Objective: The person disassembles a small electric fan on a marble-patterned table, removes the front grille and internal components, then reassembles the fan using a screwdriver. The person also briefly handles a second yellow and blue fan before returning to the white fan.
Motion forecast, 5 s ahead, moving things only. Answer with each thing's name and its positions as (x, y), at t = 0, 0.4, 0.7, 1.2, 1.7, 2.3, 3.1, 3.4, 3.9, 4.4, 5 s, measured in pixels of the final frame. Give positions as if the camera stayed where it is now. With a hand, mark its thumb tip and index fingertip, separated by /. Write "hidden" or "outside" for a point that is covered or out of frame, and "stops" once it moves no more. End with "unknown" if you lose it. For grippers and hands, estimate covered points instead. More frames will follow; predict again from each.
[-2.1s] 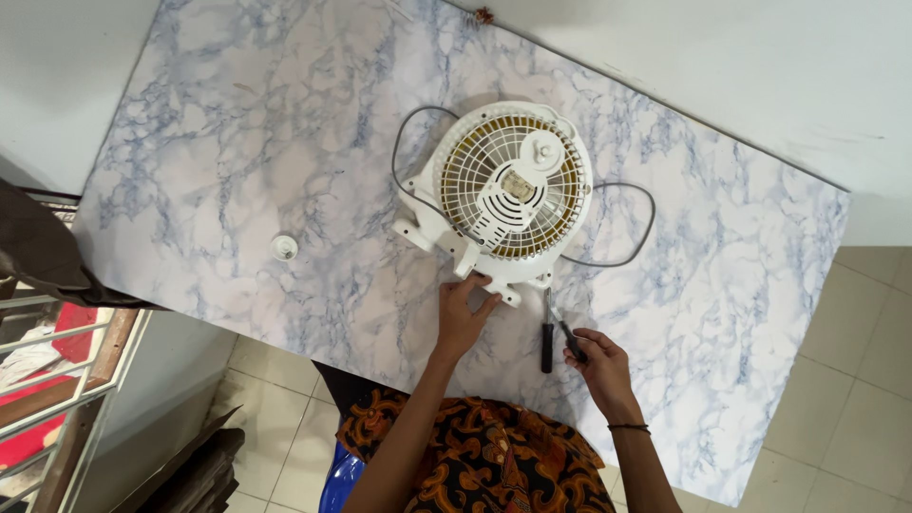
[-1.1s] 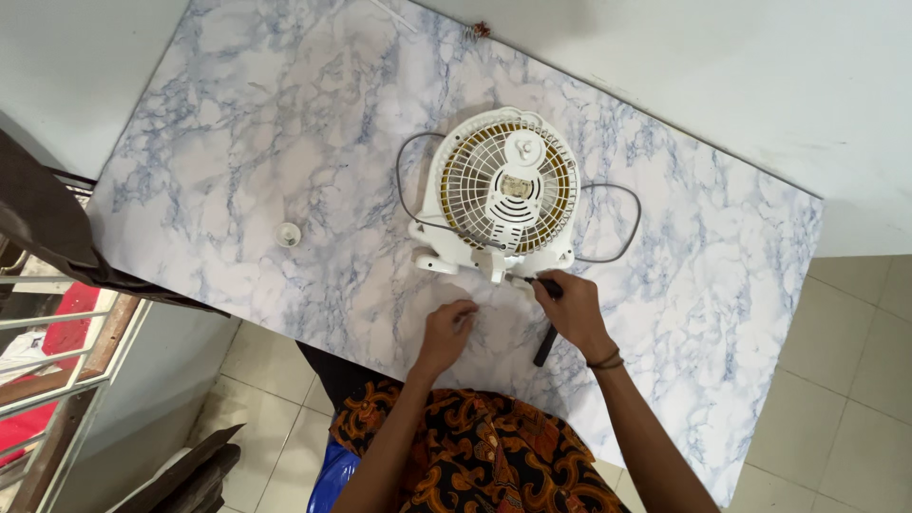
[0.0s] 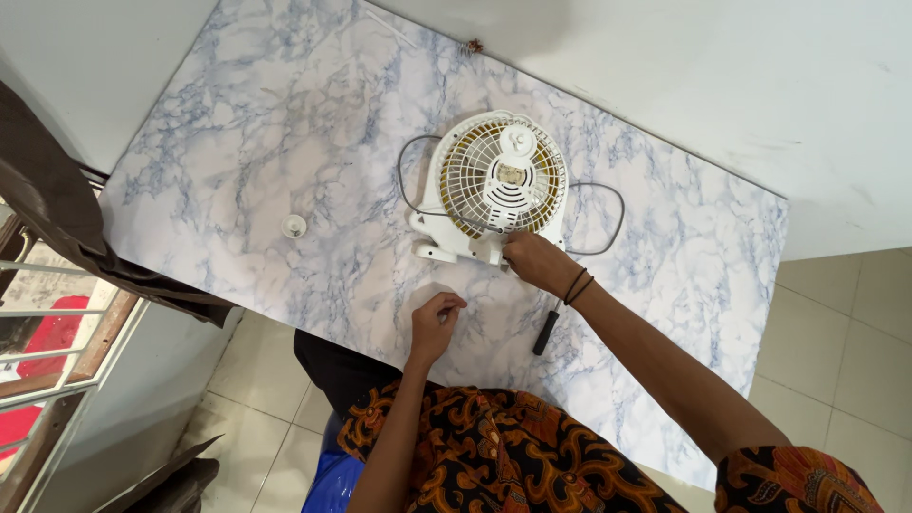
left hand: (456, 307)/(461, 301) (458, 308)/(462, 300) (457, 308)/(461, 301) (463, 301)/(464, 296) (508, 252)/(530, 242) (516, 255)/(513, 250) (531, 259)/(515, 250) (520, 252)/(531, 243) (516, 257)/(513, 247) stops
right hand: (512, 261)/(511, 260) (507, 268)/(508, 262) (506, 259)/(513, 245) (515, 256)/(511, 244) (522, 253)/(520, 216) (521, 258)/(525, 242) (515, 257)/(523, 226) (521, 255)/(526, 225) (509, 265)/(522, 223) stops

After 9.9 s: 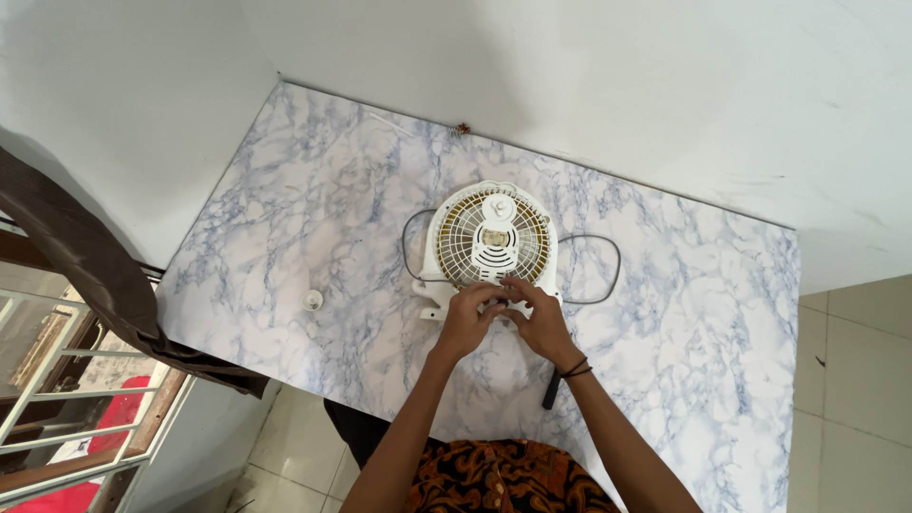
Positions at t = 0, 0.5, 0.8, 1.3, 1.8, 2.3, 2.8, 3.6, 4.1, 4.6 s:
black-handled screwdriver: (502, 302) (502, 300) (502, 302) (506, 304) (510, 309) (524, 304) (518, 307) (566, 310) (557, 321) hidden
right hand: (501, 312)/(503, 276) (501, 320)/(504, 278) (501, 322)/(501, 284) (502, 314)/(503, 283) (502, 324)/(503, 292) (527, 311)/(528, 291) (520, 315)/(514, 296) (566, 312)/(571, 308) (551, 323)/(555, 312) (536, 322)/(542, 329)

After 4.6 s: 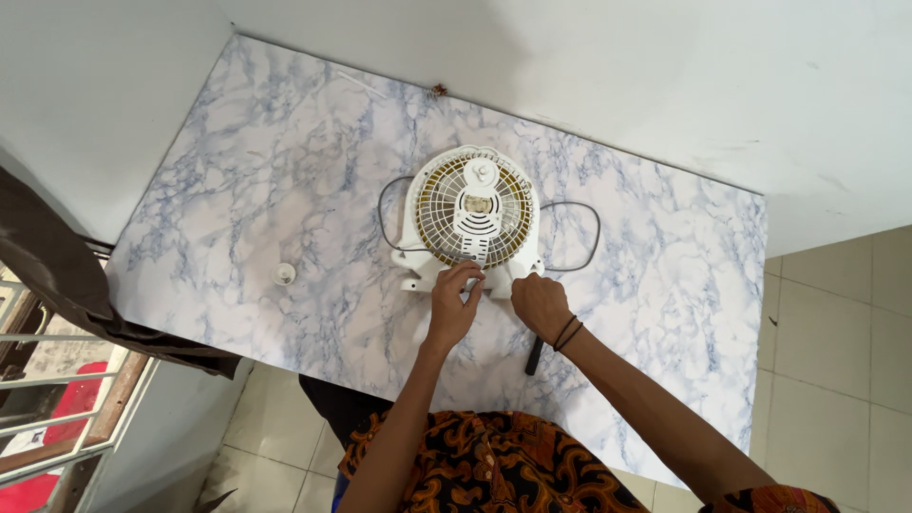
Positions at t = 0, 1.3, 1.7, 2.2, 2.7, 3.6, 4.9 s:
left hand: (482, 282)/(482, 275) (529, 296)/(530, 287) (538, 294)/(525, 288) (532, 287)/(533, 284) (538, 297)/(527, 292) (536, 294)/(531, 288) (439, 262)/(432, 260)
right hand: (522, 294)/(528, 300) (517, 301)/(519, 281) (527, 294)/(531, 283) (528, 293)/(531, 275) (529, 296)/(536, 286) (524, 293)/(533, 284) (533, 307)/(544, 289)

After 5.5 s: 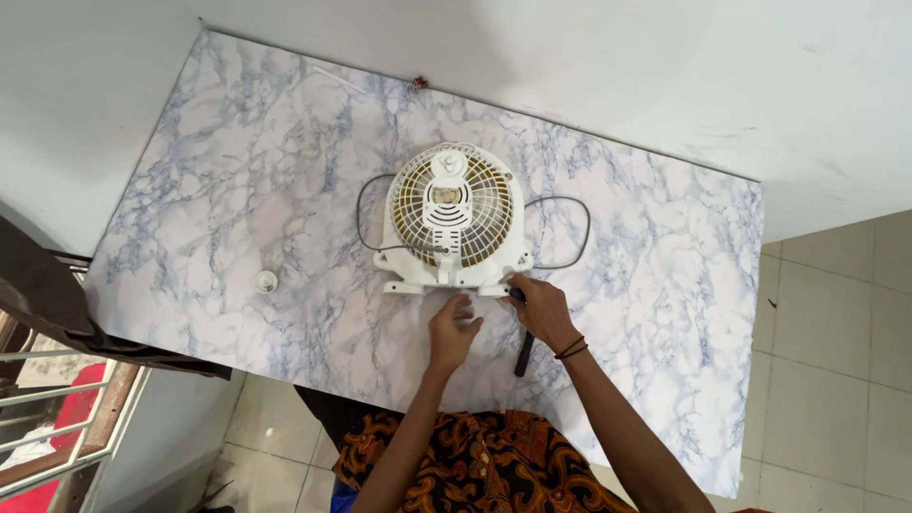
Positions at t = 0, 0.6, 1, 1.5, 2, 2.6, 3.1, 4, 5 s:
small electric fan, white back and yellow-blue front: (453, 217) (454, 215) (455, 216) (466, 219) (456, 224) (470, 251) (493, 261) (448, 345) (439, 335)
black-handled screwdriver: (514, 292) (514, 297) (523, 293) (524, 299) (523, 300) (530, 298) (547, 305) (552, 239) (549, 206)
left hand: (480, 320)/(467, 299) (493, 303)/(490, 298) (469, 299)/(468, 293) (465, 192)/(435, 149) (453, 141)/(437, 155) (481, 189)/(467, 173) (484, 282)/(495, 223) (416, 412)/(428, 394) (406, 412)/(417, 390)
right hand: (505, 298)/(512, 282) (500, 303)/(506, 287) (510, 299)/(516, 282) (510, 302)/(514, 284) (510, 305)/(515, 287) (517, 284)/(533, 272) (584, 272)/(534, 263) (534, 240)/(546, 224) (537, 203)/(547, 199)

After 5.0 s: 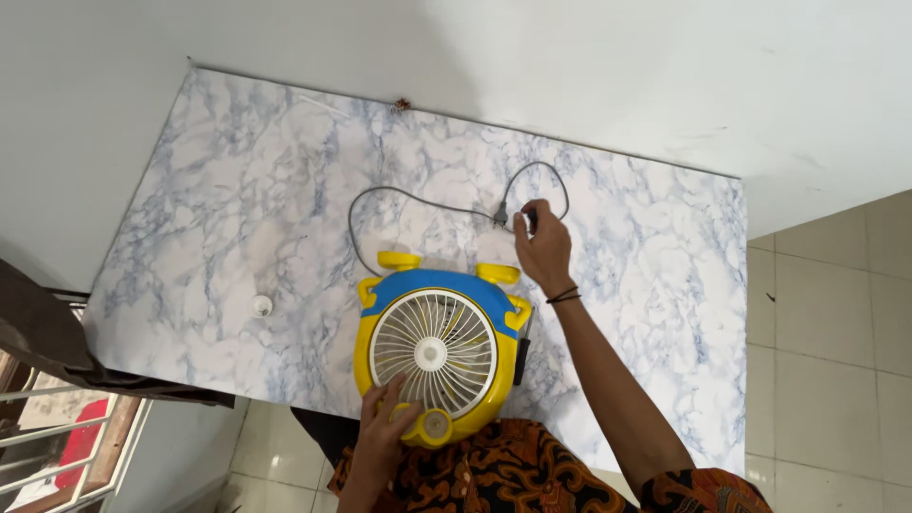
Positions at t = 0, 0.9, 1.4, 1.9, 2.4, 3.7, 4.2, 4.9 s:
small electric fan, white back and yellow-blue front: (435, 352) (390, 311) (415, 306) (448, 321) (451, 323) (451, 323) (452, 324) (433, 352)
black-handled screwdriver: (530, 221) (491, 303) (533, 283) (500, 321) (440, 366) (554, 336) (531, 271) (548, 306)
left hand: (407, 429)/(416, 406) (340, 377)/(336, 319) (404, 377)/(387, 343) (435, 418)/(428, 370) (404, 396)/(391, 378) (268, 347)/(263, 343) (411, 346)/(374, 317) (526, 309)/(533, 284)
right hand: (518, 219)/(528, 215) (481, 302)/(481, 290) (521, 277)/(523, 274) (476, 321)/(475, 315) (411, 378)/(413, 356) (543, 305)/(546, 295) (522, 245)/(515, 247) (521, 308)/(521, 291)

